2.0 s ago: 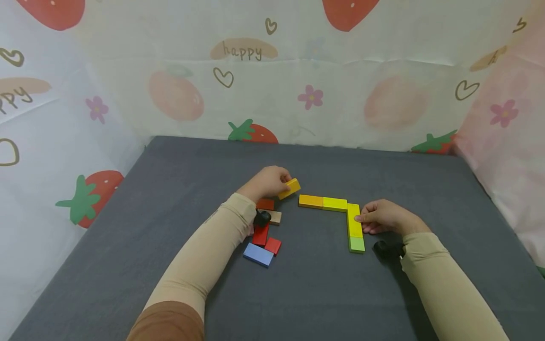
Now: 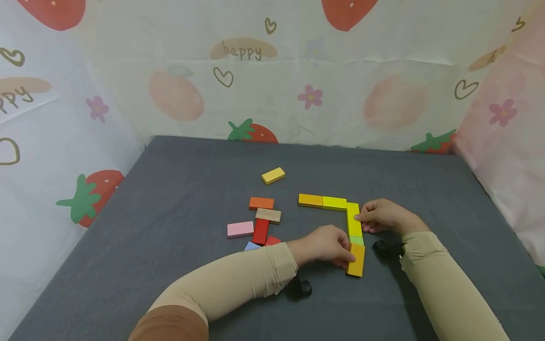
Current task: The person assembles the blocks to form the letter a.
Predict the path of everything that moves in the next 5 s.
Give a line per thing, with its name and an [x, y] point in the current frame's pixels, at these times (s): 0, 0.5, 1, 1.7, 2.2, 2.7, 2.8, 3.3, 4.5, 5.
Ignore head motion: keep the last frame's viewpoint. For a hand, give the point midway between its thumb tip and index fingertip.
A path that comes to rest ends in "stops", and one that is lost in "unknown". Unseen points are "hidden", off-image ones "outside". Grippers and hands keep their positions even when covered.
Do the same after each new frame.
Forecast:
left hand: [343, 253] [345, 257] [346, 264] [348, 264] [349, 264] [349, 261] [348, 261] [337, 244] [285, 175] [275, 164]

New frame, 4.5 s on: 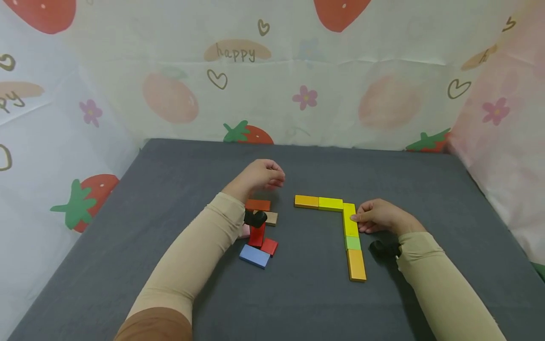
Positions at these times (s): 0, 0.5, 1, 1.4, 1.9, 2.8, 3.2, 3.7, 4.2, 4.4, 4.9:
pale yellow block: [269, 177] [269, 177] [269, 177] [269, 178] [271, 178] [274, 179] [275, 179] [287, 182] [307, 198] [313, 209] [325, 232]
left hand: [281, 176] [271, 166] [267, 164] [267, 170] [267, 177] [270, 179] [271, 177] [281, 181] [300, 196] [307, 204] [318, 226]

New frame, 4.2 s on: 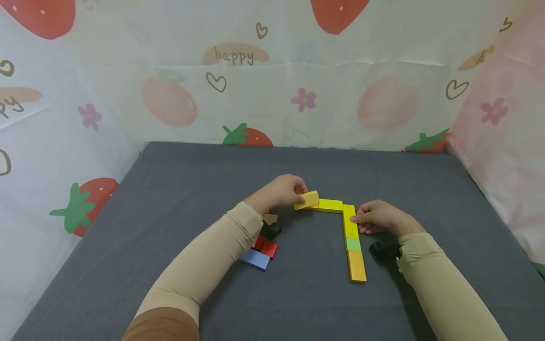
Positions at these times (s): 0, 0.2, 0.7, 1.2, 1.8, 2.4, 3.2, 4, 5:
pale yellow block: [307, 200] [313, 211] [325, 234] [328, 239] [332, 236] stops
left hand: [300, 197] [307, 206] [318, 228] [321, 233] [324, 231] [324, 231] [320, 225] [291, 199] [254, 195]

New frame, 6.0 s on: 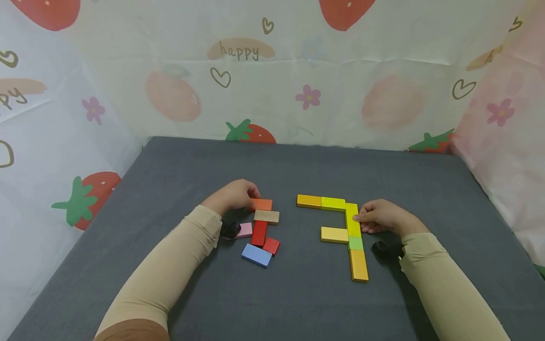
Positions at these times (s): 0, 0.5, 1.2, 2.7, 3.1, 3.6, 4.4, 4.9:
red-orange block: [261, 205] [260, 204] [259, 205] [289, 204] [301, 217] [306, 229] [308, 232] [309, 233]
left hand: [255, 202] [256, 203] [256, 201] [285, 201] [295, 213] [300, 224] [302, 225] [301, 228]

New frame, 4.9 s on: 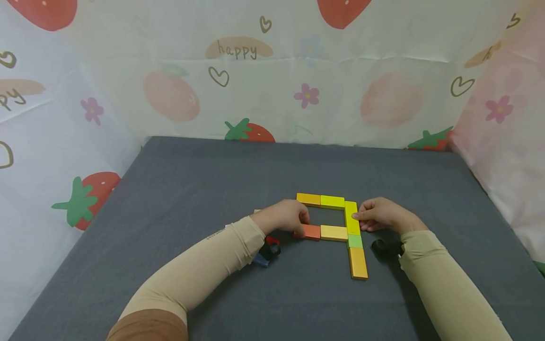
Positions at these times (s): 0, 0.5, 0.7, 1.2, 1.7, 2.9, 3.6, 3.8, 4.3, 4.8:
natural wood block: [257, 210] [257, 210] [257, 210] [257, 210] [257, 210] [265, 217] [264, 217] [264, 217] [265, 216] [270, 213]
left hand: [300, 227] [301, 227] [301, 227] [294, 220] [279, 207] [265, 212] [264, 214] [264, 214] [266, 214] [270, 210]

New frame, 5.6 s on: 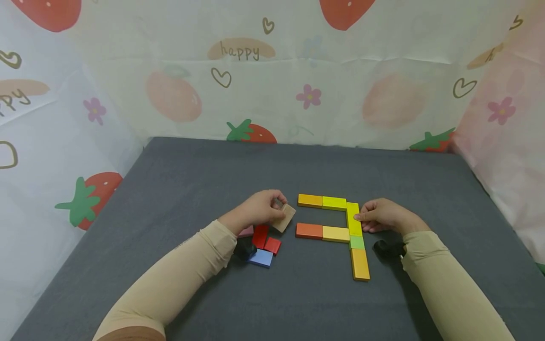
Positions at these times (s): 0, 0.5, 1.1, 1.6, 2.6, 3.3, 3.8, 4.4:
natural wood block: [284, 218] [287, 230] [288, 238] [285, 240] [285, 241] [287, 239] stops
left hand: [283, 209] [284, 219] [285, 227] stops

